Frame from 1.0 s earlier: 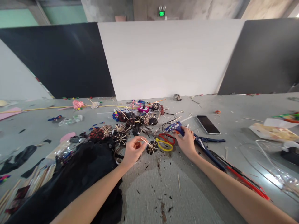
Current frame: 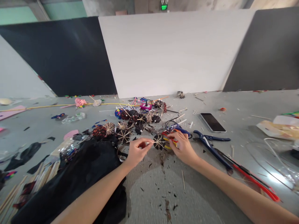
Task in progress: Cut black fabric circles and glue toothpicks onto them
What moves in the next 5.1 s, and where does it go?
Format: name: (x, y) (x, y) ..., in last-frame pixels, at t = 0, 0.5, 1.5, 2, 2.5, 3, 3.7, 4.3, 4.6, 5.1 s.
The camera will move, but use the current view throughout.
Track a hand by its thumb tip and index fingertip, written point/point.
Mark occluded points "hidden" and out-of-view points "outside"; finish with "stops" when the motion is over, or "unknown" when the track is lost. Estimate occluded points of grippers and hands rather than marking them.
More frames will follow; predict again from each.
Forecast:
left hand: (152, 144)/(153, 144) (153, 144)/(153, 144) (149, 138)/(146, 140) (151, 142)/(148, 142) (151, 142)/(147, 143) (153, 143)/(147, 144) (149, 140)/(146, 140) (152, 142)/(147, 143) (153, 143)/(147, 144) (150, 141)/(146, 142)
right hand: (170, 141)/(167, 139) (170, 146)/(163, 142) (171, 150)/(169, 138) (168, 154)/(164, 144) (161, 149)/(164, 155) (159, 155)/(159, 162) (193, 122)/(189, 131) (168, 149)/(163, 145) (167, 149)/(164, 147) (170, 145)/(167, 145)

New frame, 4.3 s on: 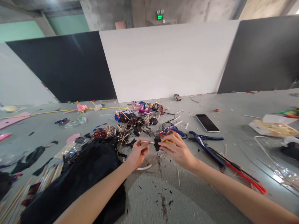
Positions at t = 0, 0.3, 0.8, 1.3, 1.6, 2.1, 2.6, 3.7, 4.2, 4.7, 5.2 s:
black fabric circle with toothpicks: (157, 144) (158, 144) (156, 141) (150, 138) (151, 138) (148, 138) (150, 139) (161, 133) (157, 141) (155, 148) (152, 145)
left hand: (149, 143)/(145, 144) (150, 143)/(145, 144) (147, 141)/(144, 143) (144, 140)/(141, 142) (145, 140)/(141, 143) (143, 140)/(139, 143) (145, 141)/(142, 140) (140, 136)/(145, 139) (154, 150)/(151, 139) (149, 151)/(150, 147) (150, 150)/(150, 148)
right hand: (163, 148)/(158, 144) (163, 148)/(159, 146) (165, 144)/(162, 144) (176, 129)/(175, 129) (157, 150)/(153, 150) (226, 102)/(224, 115) (179, 127)/(177, 125) (164, 132)/(164, 133) (159, 144)/(159, 144) (157, 149)/(156, 149) (164, 147)/(161, 142)

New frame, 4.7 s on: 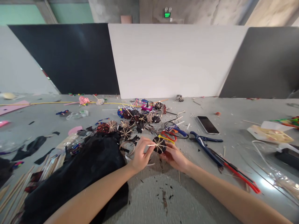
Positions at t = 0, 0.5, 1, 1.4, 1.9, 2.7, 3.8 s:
black fabric circle with toothpicks: (159, 145) (156, 142) (155, 141) (155, 141) (156, 146) (148, 118) hidden
left hand: (154, 148)/(155, 144) (154, 147)/(155, 145) (153, 148)/(155, 146) (152, 147)/(154, 146) (155, 147)/(155, 142) (148, 142)/(148, 137) (151, 145)/(156, 145)
right hand: (161, 146)/(160, 147) (167, 145)/(165, 140) (167, 152)/(159, 144) (168, 152)/(161, 147) (157, 152)/(154, 148) (151, 116)/(151, 117) (176, 173)/(176, 156)

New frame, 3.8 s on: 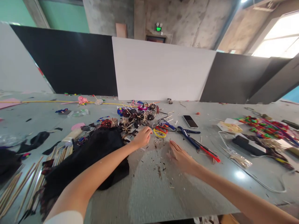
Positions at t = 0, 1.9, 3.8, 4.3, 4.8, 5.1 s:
large black fabric sheet: (89, 159) (5, 214) hidden hidden (98, 154) (113, 157)
left hand: (148, 135)/(152, 135) (39, 201)/(13, 207) unknown
right hand: (168, 154)/(167, 143) (183, 173)/(179, 158) (183, 173)/(179, 157) (183, 173)/(179, 157) (182, 160)/(176, 153) (179, 152)/(178, 153)

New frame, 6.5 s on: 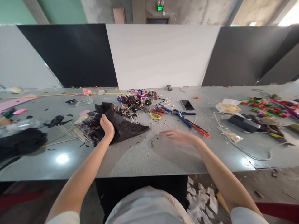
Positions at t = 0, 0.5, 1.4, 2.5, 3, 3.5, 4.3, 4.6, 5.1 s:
red utility knife: (201, 130) (200, 130) (189, 156) (176, 161) (171, 157) (173, 158) (171, 142) (171, 141) (170, 131)
right hand: (167, 138)/(160, 134) (195, 128)/(200, 131) (192, 161)/(187, 157) (184, 165)/(174, 158) (174, 157)/(167, 152) (173, 157)/(168, 152) (172, 143)/(168, 139) (171, 141)/(168, 138) (171, 133)/(168, 131)

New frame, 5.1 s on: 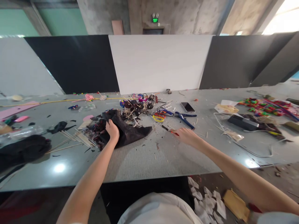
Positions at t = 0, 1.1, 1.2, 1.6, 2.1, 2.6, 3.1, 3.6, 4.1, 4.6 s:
red utility knife: (174, 133) (177, 142) (183, 142) (208, 145) (208, 145) (208, 145) (202, 139) (203, 142) (172, 149) (171, 148)
right hand: (175, 134)/(172, 133) (177, 140)/(174, 139) unknown

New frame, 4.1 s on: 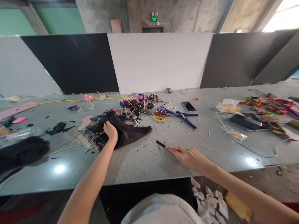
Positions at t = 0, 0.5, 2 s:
red utility knife: (174, 149) (173, 149) (167, 160)
right hand: (178, 156)/(168, 148) (173, 150)/(167, 146) (171, 159)/(162, 155)

